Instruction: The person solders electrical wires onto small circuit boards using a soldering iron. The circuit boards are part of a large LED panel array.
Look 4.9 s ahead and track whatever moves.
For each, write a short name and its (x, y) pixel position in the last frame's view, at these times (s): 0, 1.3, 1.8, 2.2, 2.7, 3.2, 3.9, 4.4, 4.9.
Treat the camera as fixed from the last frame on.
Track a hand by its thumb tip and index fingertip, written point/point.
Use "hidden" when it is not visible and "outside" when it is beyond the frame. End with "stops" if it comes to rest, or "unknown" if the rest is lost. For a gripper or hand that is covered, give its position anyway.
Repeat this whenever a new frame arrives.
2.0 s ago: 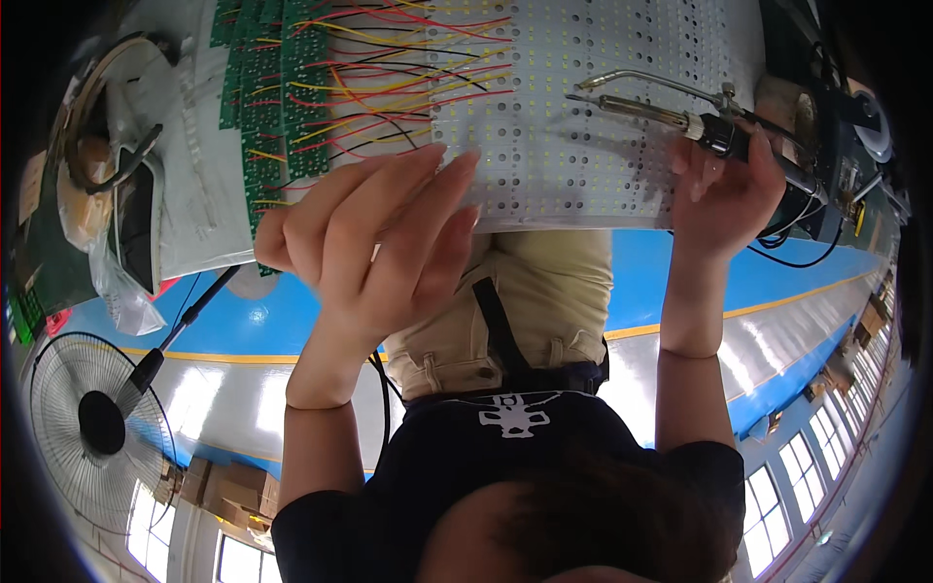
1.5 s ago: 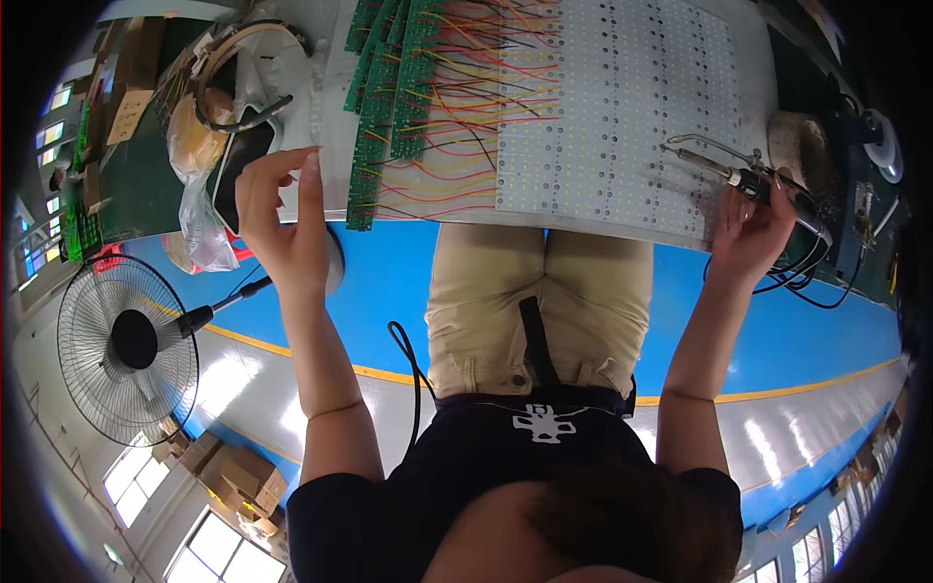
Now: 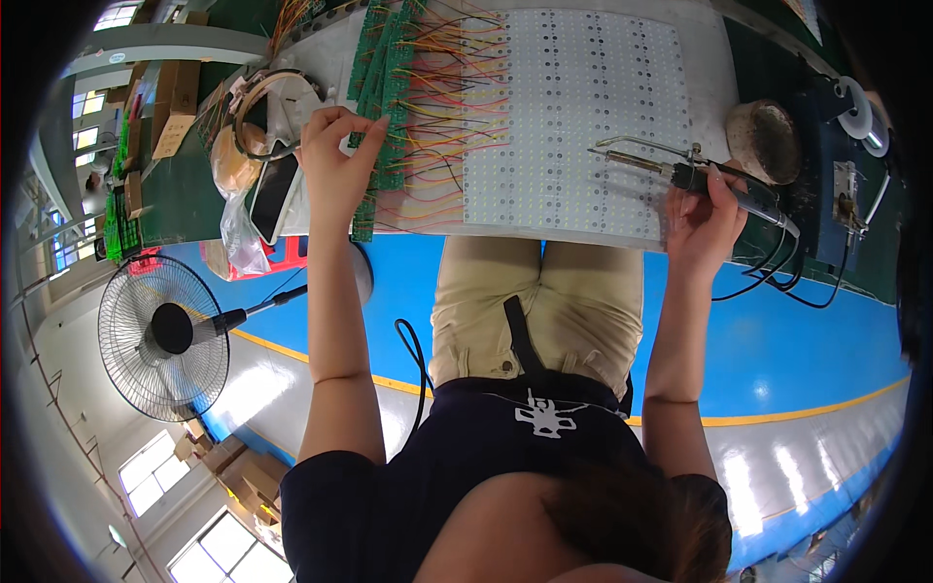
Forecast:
soldering iron with solder feed tube: (687, 176) (686, 173) (685, 182) (686, 184) (686, 187) (683, 187) (684, 181) (716, 170) (718, 164)
green circuit board strip with wires: hidden hidden hidden hidden hidden hidden outside (363, 184) (369, 188)
left hand: (381, 125)/(369, 128) (382, 96)/(370, 98) outside outside outside outside (217, 27)/(216, 15) (325, 197)/(323, 201) (318, 213)/(333, 225)
right hand: (712, 171)/(713, 178) (708, 169)/(711, 181) (707, 174)/(711, 185) (706, 177)/(711, 190) (703, 182)/(709, 194) (702, 184)/(708, 194) (705, 179)/(708, 192) (741, 170)/(731, 186) (742, 165)/(729, 179)

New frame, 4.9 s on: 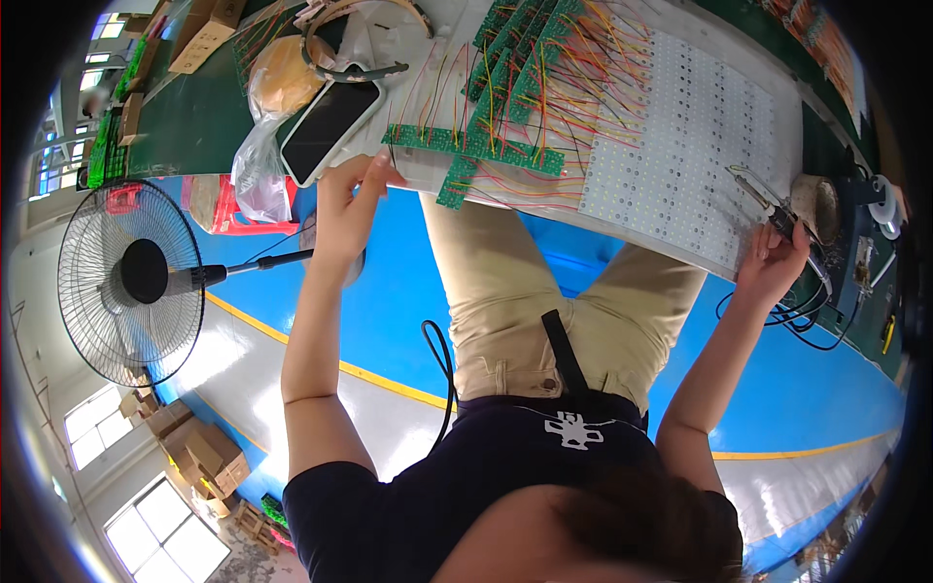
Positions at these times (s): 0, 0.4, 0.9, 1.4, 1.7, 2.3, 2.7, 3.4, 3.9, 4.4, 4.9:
green circuit board strip with wires: (474, 146) (474, 146) (474, 146) (471, 149) (433, 118) (477, 132) (469, 149) (469, 149) (479, 141) (464, 138) (419, 140)
left hand: (388, 159)/(395, 180) (399, 116)/(413, 108) (371, 143)/(385, 168) (375, 121)/(392, 139) (297, 83)/(324, 90) (490, 50)/(470, 68) (482, 64)/(476, 54) (527, 84)/(537, 76) (526, 65)/(539, 57) (480, 40)/(477, 23) (448, 15)/outside
right hand: (799, 225)/(787, 234) (798, 228)/(786, 238) (794, 231)/(787, 239) (797, 232)/(787, 240) (798, 236)/(788, 244) (801, 237)/(790, 245) (806, 243)/(791, 243) stops

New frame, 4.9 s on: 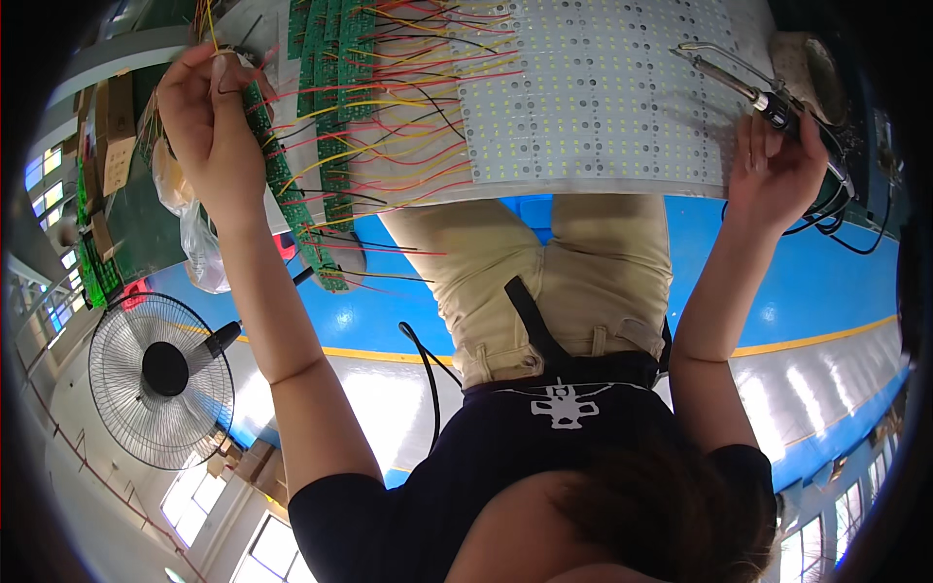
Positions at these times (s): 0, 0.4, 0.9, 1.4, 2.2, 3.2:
soldering iron with solder feed tube: (776, 111) (778, 112) (780, 118) (786, 130) (718, 122) (709, 116)
green circuit board strip with wires: (283, 187) (305, 155) (345, 156) (352, 201) stops
left hand: (224, 67)/(212, 50) (285, 13)/outside (408, 42)/(433, 25) (482, 94)/(507, 74) (471, 106)/(489, 89) (470, 104)/(487, 91)
right hand: (811, 128)/(785, 118) (813, 130)/(785, 118) (814, 133)/(790, 129) (821, 146)/(797, 123) (703, 129)/(743, 97) (735, 114)/(737, 85)

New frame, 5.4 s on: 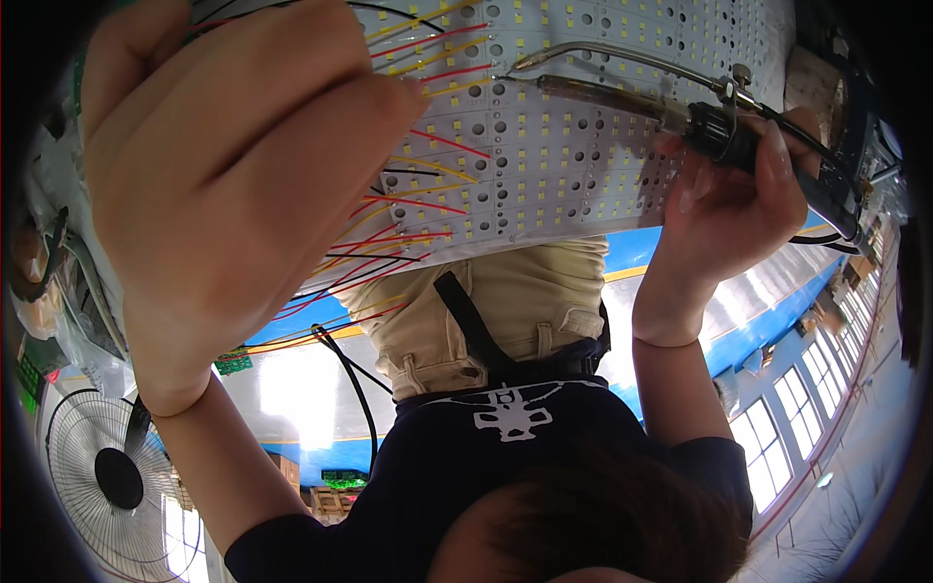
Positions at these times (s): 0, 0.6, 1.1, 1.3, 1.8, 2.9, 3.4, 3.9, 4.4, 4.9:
left hand: (386, 118)/(416, 97) (386, 117)/(414, 106) (388, 116)/(417, 104) (388, 120)/(416, 109) (389, 122)/(414, 106) (383, 134)/(444, 94) (381, 135)/(447, 92) (380, 136)/(452, 88) (383, 134)/(455, 87) (383, 135)/(461, 84)
right hand: (785, 153)/(732, 110) (779, 141)/(735, 113) (750, 126)/(743, 131) (784, 150)/(730, 100) (699, 137)/(723, 114) (746, 196)/(749, 138) (741, 182)/(757, 152) (741, 197)/(753, 151) (725, 203)/(751, 166) (743, 189)/(757, 159)

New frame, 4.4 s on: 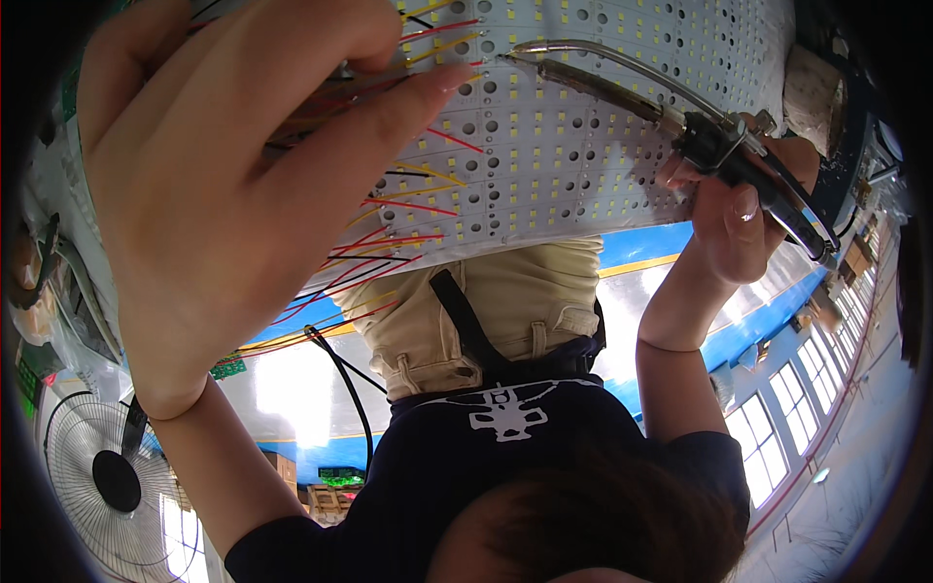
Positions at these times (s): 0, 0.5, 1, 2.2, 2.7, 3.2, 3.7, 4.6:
soldering iron with solder feed tube: (704, 143) (703, 143) (702, 141) (702, 144) (706, 138) (696, 116) (682, 116) (684, 123)
left hand: (373, 134)/(447, 84) (372, 135)/(454, 81) (382, 131)/(442, 83) (375, 132)/(440, 80) (372, 136)/(438, 82) (386, 110)/(458, 73) (385, 102)/(455, 80) (374, 102)/(445, 85)
right hand: (725, 204)/(751, 167) (742, 190)/(756, 159) (724, 198)/(746, 155) (724, 205)/(748, 159) (729, 198)/(744, 134) (735, 149)/(723, 109) (715, 159)/(714, 106) (716, 168)/(720, 124)

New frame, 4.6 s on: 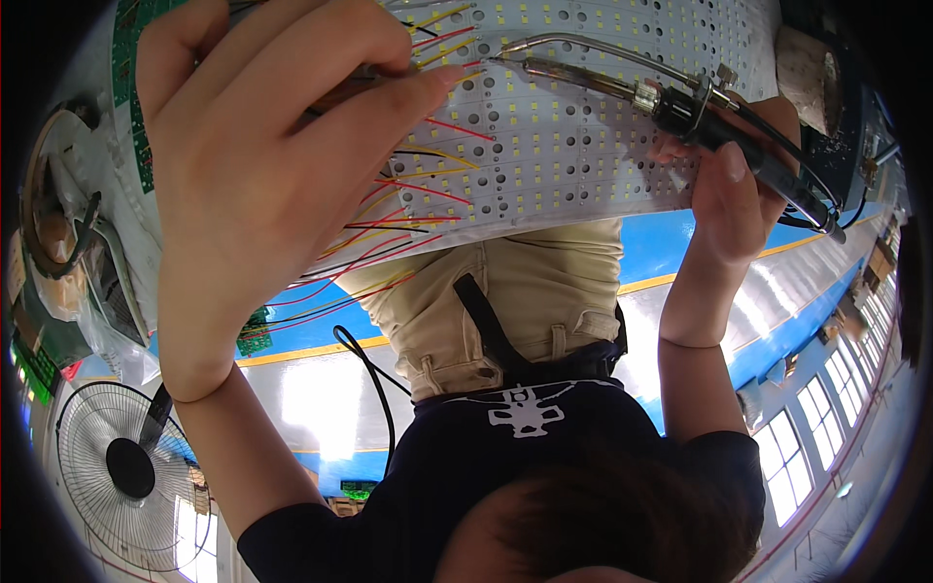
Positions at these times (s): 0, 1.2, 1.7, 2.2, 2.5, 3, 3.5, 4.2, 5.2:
soldering iron with solder feed tube: (676, 112) (679, 116) (751, 87) (728, 75) (723, 67) (715, 67) (711, 71) (696, 96) (694, 129)
left hand: (395, 104)/(453, 87) (395, 113)/(451, 84) (163, 135)/(159, 59) (197, 162)/(195, 133) (237, 110)/(249, 81) (344, 123)/(349, 94) (315, 121)/(320, 108) (342, 172)/(371, 152) (382, 147)/(397, 130)
right hand: (711, 152)/(712, 110) (717, 159)/(714, 110) (801, 124)/(771, 75) (780, 102)/(742, 74) (774, 93)/(741, 77) (770, 93)/(745, 96) (771, 99)/(743, 87) (754, 92)/(733, 106) (735, 120)/(729, 127)

